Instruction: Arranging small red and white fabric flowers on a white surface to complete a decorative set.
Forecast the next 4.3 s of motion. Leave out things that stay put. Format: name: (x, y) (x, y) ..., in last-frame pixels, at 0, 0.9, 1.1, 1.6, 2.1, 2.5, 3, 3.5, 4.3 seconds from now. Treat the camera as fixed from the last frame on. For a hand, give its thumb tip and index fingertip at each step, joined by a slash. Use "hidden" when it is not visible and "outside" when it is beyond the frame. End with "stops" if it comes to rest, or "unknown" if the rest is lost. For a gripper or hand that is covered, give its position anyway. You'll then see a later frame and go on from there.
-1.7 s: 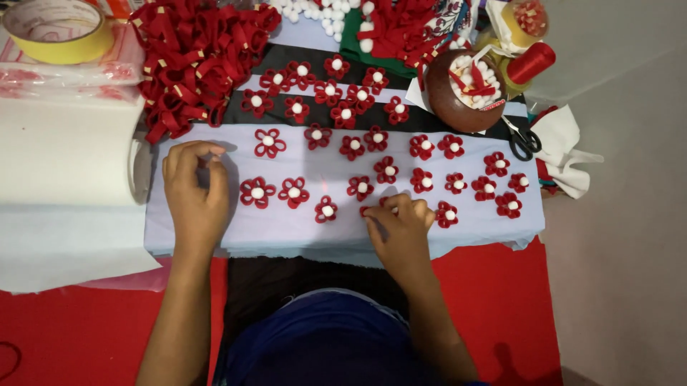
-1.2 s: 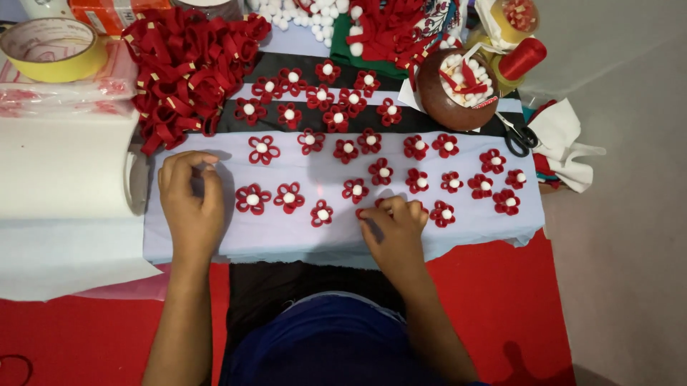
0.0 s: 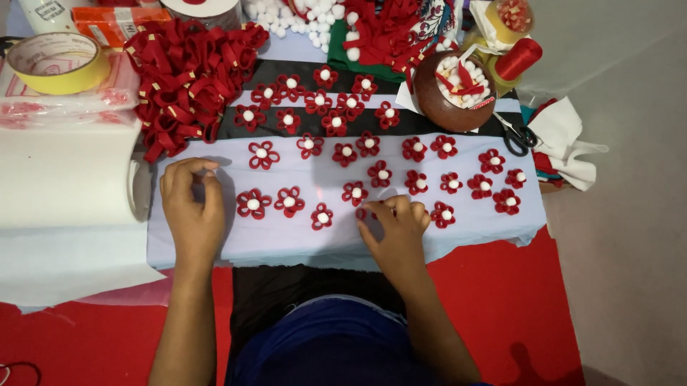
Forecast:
small red fabric loop: hidden hidden hidden hidden (435, 32) (379, 169) hidden hidden (344, 217)
right hand: (360, 224)/(366, 209) (407, 69)/(408, 60) (399, 72)/(405, 57) (402, 48)/(403, 46) (429, 38)/(439, 35) (373, 175)/(384, 166) (340, 220)/(354, 215) (348, 231)/(348, 223) (338, 222)/(349, 223)

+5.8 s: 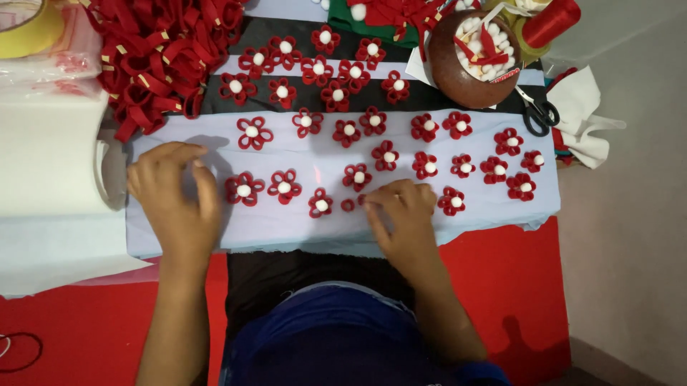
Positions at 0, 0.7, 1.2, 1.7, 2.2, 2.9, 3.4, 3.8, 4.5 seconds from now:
small red fabric loop: hidden hidden hidden hidden hidden hidden (416, 21) (428, 23) (378, 209)
left hand: (197, 160)/(204, 158) (335, 204)/(340, 212) (333, 205)/(336, 215) (339, 206)/(342, 202) (149, 173)/(137, 164) (142, 167)/(137, 160) (151, 167)/(148, 160) (152, 168)/(152, 162) (158, 163)/(160, 157)
right hand: (365, 206)/(365, 201) (363, 207)/(364, 207) (353, 209)/(357, 213) (363, 212)/(364, 207) (471, 112)/(474, 106) (401, 39)/(394, 38) (424, 29)/(421, 30) (422, 34)/(432, 41) (380, 217)/(379, 211)

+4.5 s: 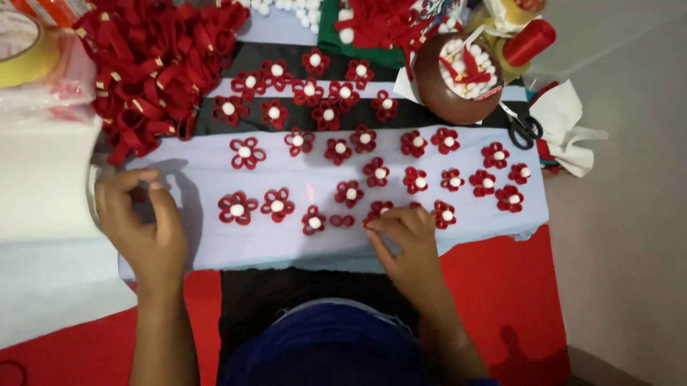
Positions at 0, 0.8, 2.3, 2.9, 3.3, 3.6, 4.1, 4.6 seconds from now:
small red fabric loop: (367, 224) (353, 230) (355, 237) stops
small red fabric loop: hidden hidden hidden hidden hidden hidden outside (411, 103)
left hand: (148, 185)/(151, 179) (151, 184)/(155, 175) (151, 186)/(152, 179) (152, 187)/(153, 180) (152, 187)/(154, 179) (152, 187)/(154, 179) (154, 186)/(156, 179) (163, 187)/(163, 180)
right hand: (369, 231)/(368, 226) (352, 238)/(353, 236) (418, 41)/(416, 40) (417, 22)/(406, 21) (413, 14)/(405, 13) (409, 21)/(405, 27) (433, 0)/(428, 3) (433, 94)/(418, 99)

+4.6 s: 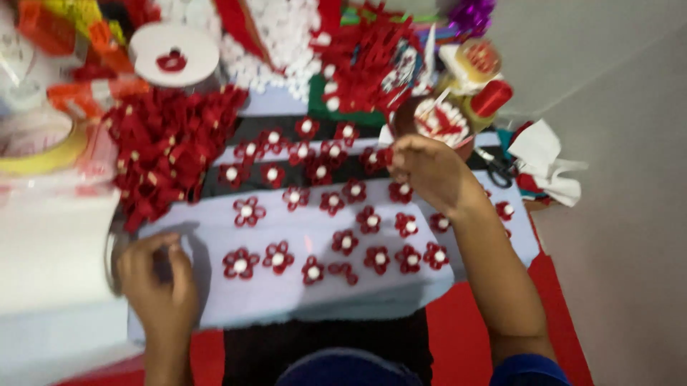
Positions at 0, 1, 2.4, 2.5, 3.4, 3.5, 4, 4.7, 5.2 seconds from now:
small red fabric loop: (389, 158) (326, 285) stops
right hand: (409, 147)/(396, 152) (333, 292)/(332, 287) (418, 248)/(452, 215) (440, 221)/(469, 191) (389, 95)/(381, 105) (389, 94)/(382, 103) (385, 103)/(383, 97) (396, 95)/(390, 95) (389, 93)/(388, 98)

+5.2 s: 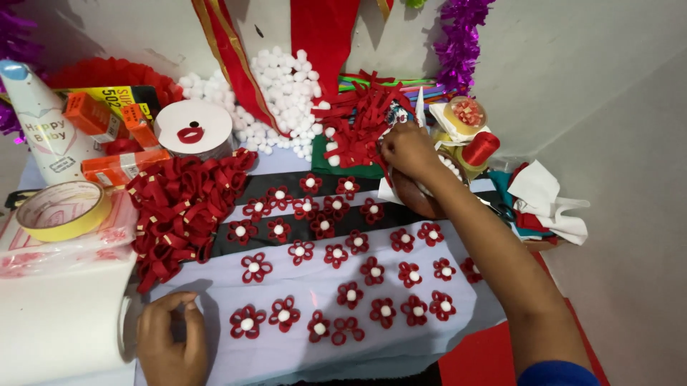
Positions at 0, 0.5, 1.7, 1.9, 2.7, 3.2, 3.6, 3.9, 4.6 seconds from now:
small red fabric loop: (382, 144) (399, 169) (353, 337) stops
right hand: (387, 148)/(387, 153) (408, 163)/(405, 170) (357, 343)/(357, 339) (357, 345)/(355, 336) (363, 348)/(365, 328) (367, 340)/(369, 330) (368, 343)/(370, 324) (440, 263)/(441, 261) (434, 173)/(437, 166)

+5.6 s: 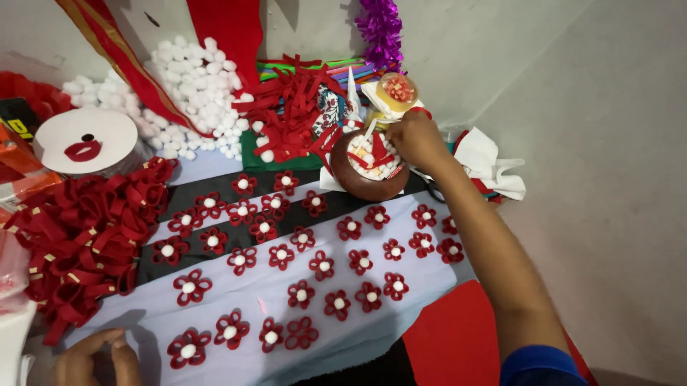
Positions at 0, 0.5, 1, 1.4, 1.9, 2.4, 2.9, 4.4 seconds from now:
small white pom-pom: hidden hidden (387, 138) (379, 223) (364, 333) (351, 324) (330, 332) (307, 330)
right hand: (398, 137)/(388, 141) (385, 150)/(374, 130) (390, 140)/(385, 141) (380, 229)/(382, 221) (365, 336)/(356, 329) (360, 322)/(347, 316) (347, 322)/(337, 323) (310, 345)/(309, 324)

